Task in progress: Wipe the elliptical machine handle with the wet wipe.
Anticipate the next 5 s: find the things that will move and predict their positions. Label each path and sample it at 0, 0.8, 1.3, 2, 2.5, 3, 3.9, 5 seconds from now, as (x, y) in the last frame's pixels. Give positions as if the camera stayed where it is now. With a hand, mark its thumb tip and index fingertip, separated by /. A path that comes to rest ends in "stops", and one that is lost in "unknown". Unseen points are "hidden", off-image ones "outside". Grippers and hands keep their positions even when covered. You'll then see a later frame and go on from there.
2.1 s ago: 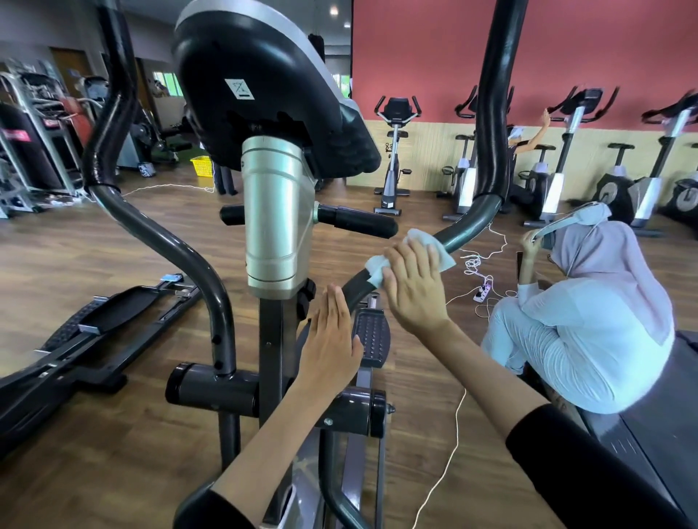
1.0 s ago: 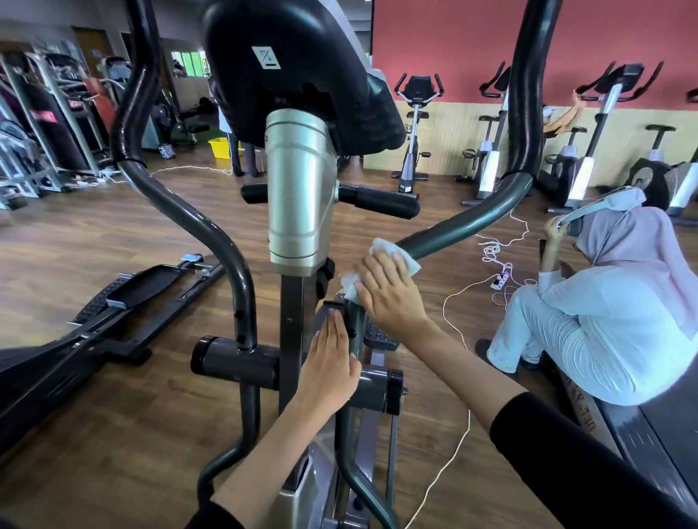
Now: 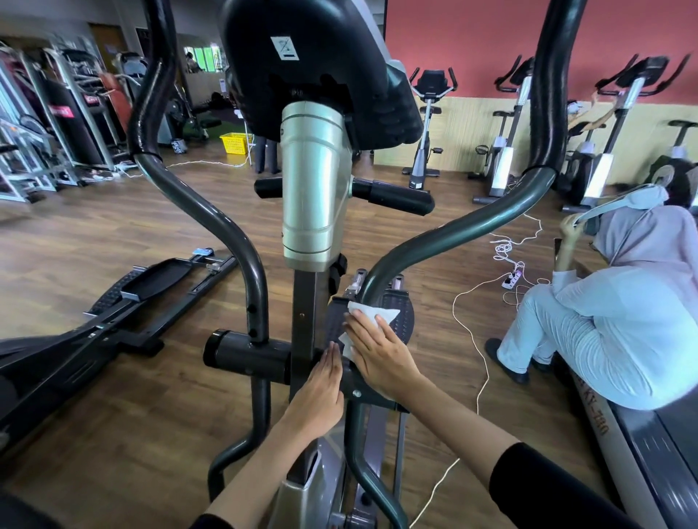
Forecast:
white wet wipe: (368, 323) (367, 357) (394, 380) (385, 379) (371, 381) (336, 353) (380, 377) (449, 200)
left hand: (340, 380)/(332, 340) (339, 377)/(334, 341) (335, 381)/(331, 341) (334, 388)/(335, 346) (322, 388)/(324, 343) (302, 382)/(303, 342) (335, 397)/(335, 357) (339, 419)/(336, 350)
right hand: (356, 349)/(352, 321) (355, 377)/(353, 351) (381, 399)/(376, 372) (392, 393)/(388, 365) (377, 414)/(369, 374) (320, 411)/(333, 363) (381, 396)/(383, 367) (462, 208)/(462, 181)

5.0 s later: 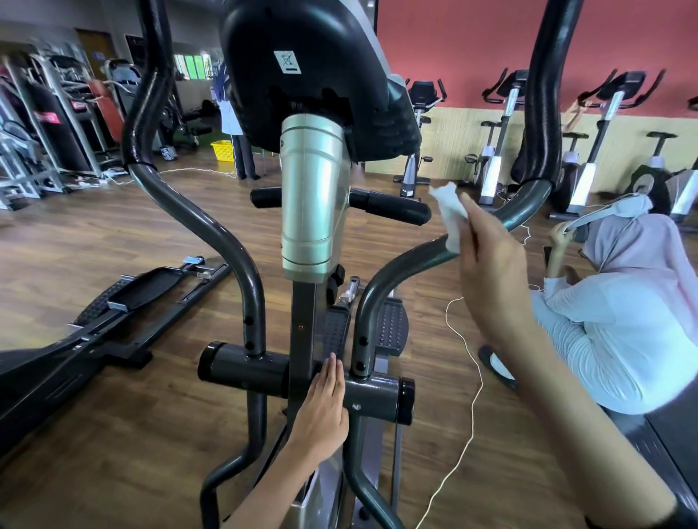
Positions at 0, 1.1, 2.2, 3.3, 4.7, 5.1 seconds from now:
white wet wipe: (450, 213) (363, 312) (361, 372) (367, 363) (384, 290) (369, 346)
left hand: (338, 434)/(334, 362) (338, 395)/(331, 355) (340, 391)/(328, 353) (340, 396)/(343, 363) (353, 380)/(354, 370) (350, 382)/(347, 356)
right hand: (463, 221)/(462, 194) (366, 338)/(368, 317) (365, 406)/(355, 374) (373, 364)/(375, 338) (388, 304)/(411, 275) (377, 352)/(373, 326)

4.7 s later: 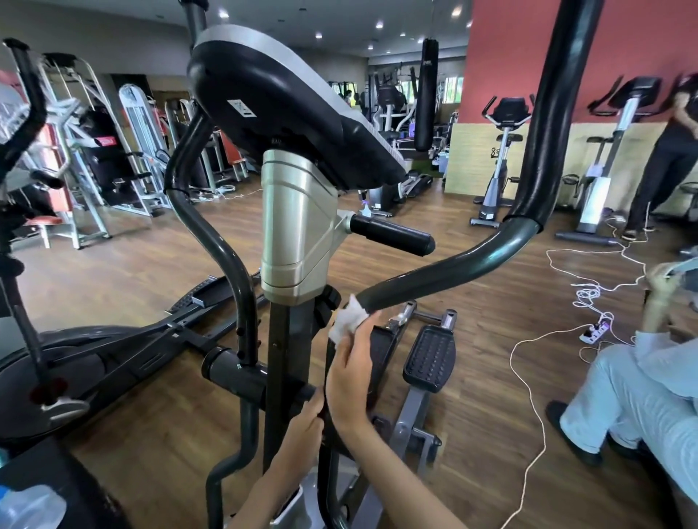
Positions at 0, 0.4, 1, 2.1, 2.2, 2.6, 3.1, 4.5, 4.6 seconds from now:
white wet wipe: (349, 321) (338, 376) (353, 415) (402, 429) (415, 428) (503, 411) (663, 320) (689, 207) (679, 199)
left hand: (321, 407)/(329, 398) (318, 409)/(324, 382) (315, 423)/(316, 386) (325, 424)/(332, 392) (337, 430)/(349, 401) (449, 412)/(459, 379) (610, 325)/(614, 288) (649, 218)/(644, 194) (644, 210)/(636, 188)
right hand: (351, 336)/(382, 309) (344, 384)/(348, 356) (339, 446)/(350, 439) (416, 448)/(409, 409) (431, 449)/(423, 415) (516, 428)/(514, 399) (694, 338)/(678, 306) outside outside/(691, 186)

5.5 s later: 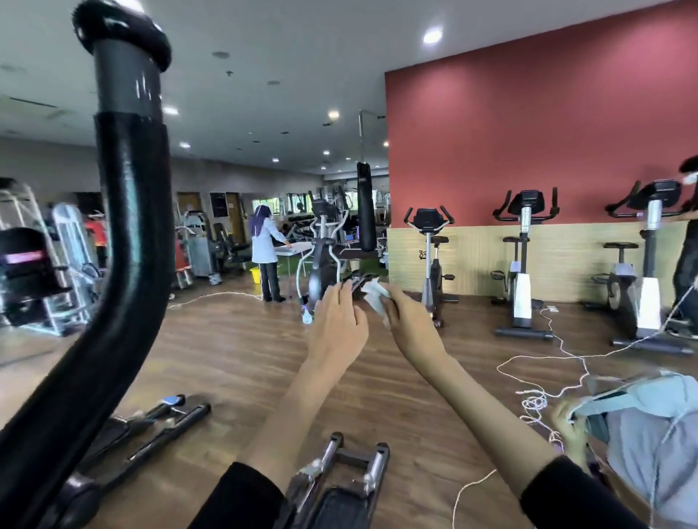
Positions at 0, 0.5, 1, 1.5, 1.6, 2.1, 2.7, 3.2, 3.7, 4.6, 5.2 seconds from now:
white wet wipe: (375, 294) (339, 241) (289, 200) (210, 137) (188, 130) (154, 117) (158, 106) (129, 22) (137, 8) (105, 66) (92, 93)
left hand: (354, 304)/(347, 278) (326, 254)/(310, 225) (293, 187)/(273, 137) (259, 145)/(223, 76) (245, 134)/(199, 61) (157, 127)/(114, 49) (182, 126)/(129, 49) (184, 125)/(134, 63) (179, 132)/(129, 75) (188, 133)/(163, 100) (165, 112)/(156, 85)
right hand: (386, 297)/(378, 282) (354, 246)/(340, 228) unknown

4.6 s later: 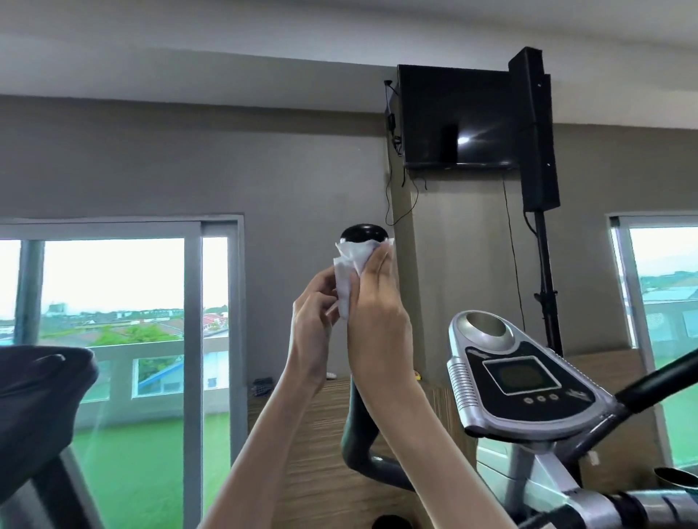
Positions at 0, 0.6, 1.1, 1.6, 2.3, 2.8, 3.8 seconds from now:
white wet wipe: (354, 265) (355, 281) (356, 297) (359, 362) (361, 401) (361, 355) (365, 435)
left hand: (335, 299)/(358, 272) (328, 292)/(351, 267) (331, 288)/(353, 262) (337, 302)/(356, 257) (340, 311)/(358, 260) (336, 323)/(354, 271) (344, 392)/(371, 338)
right hand: (354, 309)/(383, 252) (352, 334)/(374, 275) (339, 333)/(384, 280) (350, 389)/(378, 342) (353, 423)/(387, 384) (346, 380)/(378, 344) (354, 432)/(398, 399)

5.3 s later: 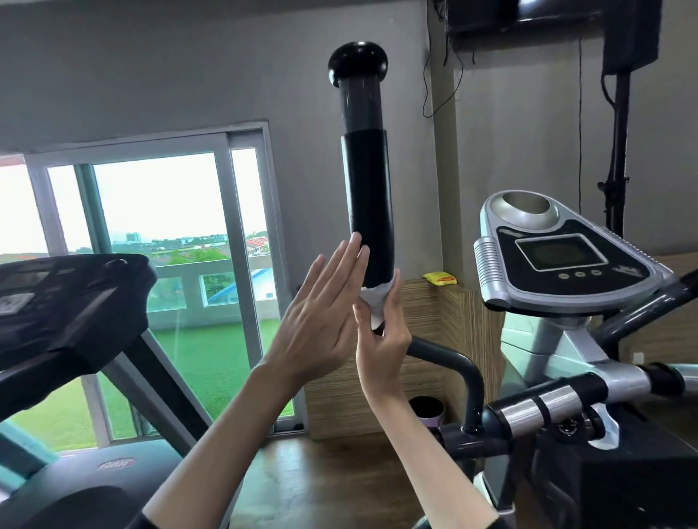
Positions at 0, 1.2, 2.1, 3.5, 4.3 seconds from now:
white wet wipe: (375, 301) (379, 323) (378, 320) (405, 340) (422, 351)
left hand: (350, 301)/(359, 244) (370, 335)/(369, 286) (375, 352)/(371, 310) (378, 375)/(378, 331) (372, 383)/(371, 335)
right hand: (361, 297)/(397, 270) (362, 318)/(389, 292) (362, 326)/(384, 301) (385, 350)/(396, 323) (415, 353)/(423, 329)

